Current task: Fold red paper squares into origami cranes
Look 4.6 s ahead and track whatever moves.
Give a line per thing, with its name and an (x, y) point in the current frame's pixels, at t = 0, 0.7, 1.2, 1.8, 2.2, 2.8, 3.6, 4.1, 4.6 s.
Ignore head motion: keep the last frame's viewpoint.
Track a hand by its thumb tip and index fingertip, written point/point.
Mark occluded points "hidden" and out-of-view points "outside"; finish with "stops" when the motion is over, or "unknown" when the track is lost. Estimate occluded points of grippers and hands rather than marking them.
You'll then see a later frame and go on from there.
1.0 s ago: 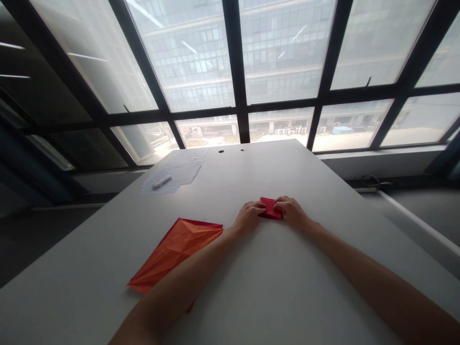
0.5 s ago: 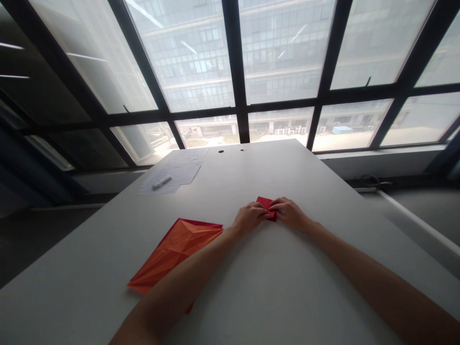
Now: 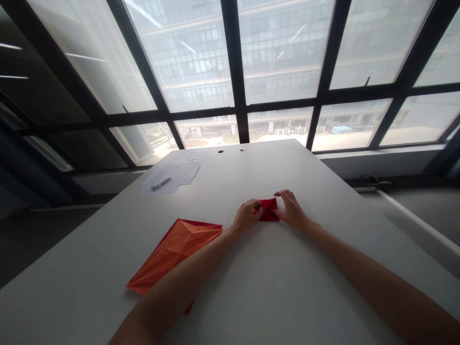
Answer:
small folded red origami paper: (269, 210) (264, 207) (261, 207) (258, 208) (261, 210) (258, 210) (256, 212) (260, 212) (264, 206)
left hand: (261, 208)/(263, 211) (266, 212)/(264, 200) (257, 203)/(260, 205) (252, 201)/(257, 201) (255, 202)/(261, 199) (251, 201)/(254, 198) (243, 198)/(243, 188) (245, 199)/(251, 197) (256, 207)/(261, 205)
right hand: (275, 210)/(272, 198) (269, 217)/(266, 212) (270, 215)/(263, 211) (268, 213)/(262, 204) (269, 210)/(262, 204) (266, 215)/(259, 207) (266, 219)/(255, 211) (275, 219)/(259, 211) (271, 213)/(265, 211)

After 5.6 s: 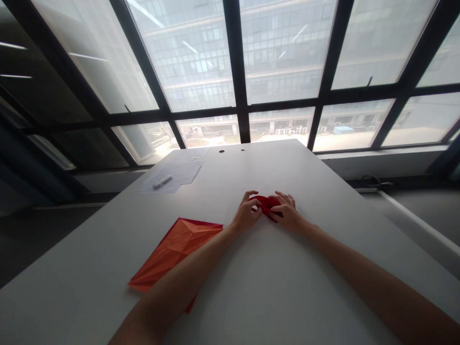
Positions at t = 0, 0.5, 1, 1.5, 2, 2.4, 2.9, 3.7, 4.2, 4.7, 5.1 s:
left hand: (261, 208)/(264, 209) (258, 204)/(261, 200) (267, 213)/(268, 203) (274, 219)/(269, 203) (265, 211)/(251, 202) (275, 219)/(272, 201) (275, 219)/(275, 208) (263, 209)/(263, 203) (262, 211)/(263, 205) (260, 207)/(265, 203) (261, 205)/(265, 203)
right hand: (271, 213)/(267, 215) (273, 209)/(266, 204) (271, 211)/(262, 205) (271, 215)/(265, 204) (274, 212)/(275, 200) (274, 211)/(275, 199) (281, 205)/(279, 202) (277, 206)/(279, 204) stops

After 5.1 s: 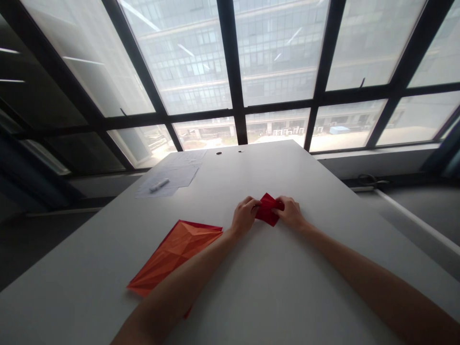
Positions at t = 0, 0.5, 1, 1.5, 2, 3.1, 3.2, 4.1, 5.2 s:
small folded red origami paper: (267, 209) (267, 206) (266, 203) (266, 208) (269, 210) (262, 205) stops
left hand: (258, 206)/(263, 204) (257, 205)/(260, 200) (256, 208)/(261, 209) (257, 211)/(264, 202) (259, 212)/(263, 202) (264, 208)/(264, 206) (261, 208)/(262, 209) (249, 202)/(248, 189) (252, 204)/(244, 185)
right hand: (274, 208)/(274, 203) (274, 206)/(272, 197) (278, 206)/(272, 207) (279, 208)/(270, 204) (279, 205)/(278, 197) (269, 210)/(260, 204) (271, 205)/(263, 199) (272, 208)/(265, 202) (266, 215)/(264, 219)

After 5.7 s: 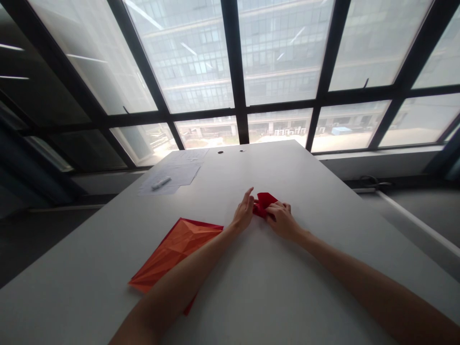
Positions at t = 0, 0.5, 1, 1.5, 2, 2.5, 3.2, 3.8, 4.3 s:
left hand: (252, 195)/(252, 188) (260, 199)/(262, 198) (265, 207)/(260, 198) (252, 203)/(253, 193) (250, 205)/(257, 197) (268, 215)/(258, 202) (272, 218)/(265, 203) (262, 214)/(260, 202) (257, 210)/(251, 196)
right hand: (268, 215)/(263, 217) (267, 211)/(266, 216) (271, 208)/(268, 204) (275, 207)/(270, 197) (274, 209)/(267, 204) (270, 214)/(271, 214) (275, 211)/(271, 211) (265, 219)/(263, 206) (263, 220)/(263, 205)

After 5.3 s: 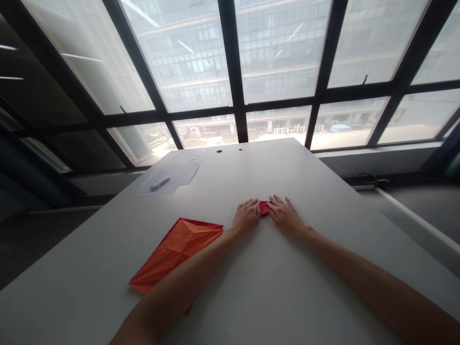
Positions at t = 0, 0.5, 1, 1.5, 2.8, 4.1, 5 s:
small folded red origami paper: (264, 207) (267, 208) (265, 211) (263, 204) (267, 208) (273, 199) (269, 202)
left hand: (260, 207)/(262, 203) (258, 203)/(261, 198) (263, 211)/(262, 204) (260, 201)/(255, 195) (265, 203)/(262, 193) (262, 205)/(263, 201) (263, 199)/(262, 195)
right hand: (269, 210)/(266, 203) (274, 206)/(280, 192) (274, 207)/(277, 197) (270, 200)/(269, 196) (271, 202)/(277, 186) (287, 189)/(300, 178) (275, 197)/(277, 196)

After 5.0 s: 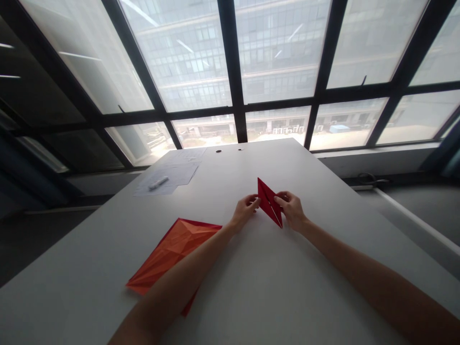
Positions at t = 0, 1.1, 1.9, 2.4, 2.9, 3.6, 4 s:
small folded red origami paper: (269, 202) (266, 204) (269, 213) (269, 209) (265, 207) (268, 205) (269, 207)
left hand: (262, 199)/(261, 195) (263, 204)/(259, 196) (265, 208)/(269, 201) (269, 216)/(270, 213) (264, 211)/(266, 213) (270, 219)/(273, 205) (272, 223)/(271, 205)
right hand: (274, 197)/(277, 196) (270, 202)/(274, 193) (275, 203)/(270, 194) (275, 203)/(274, 204) (269, 212)/(267, 214) (275, 209)/(270, 214) (276, 204)/(269, 201)

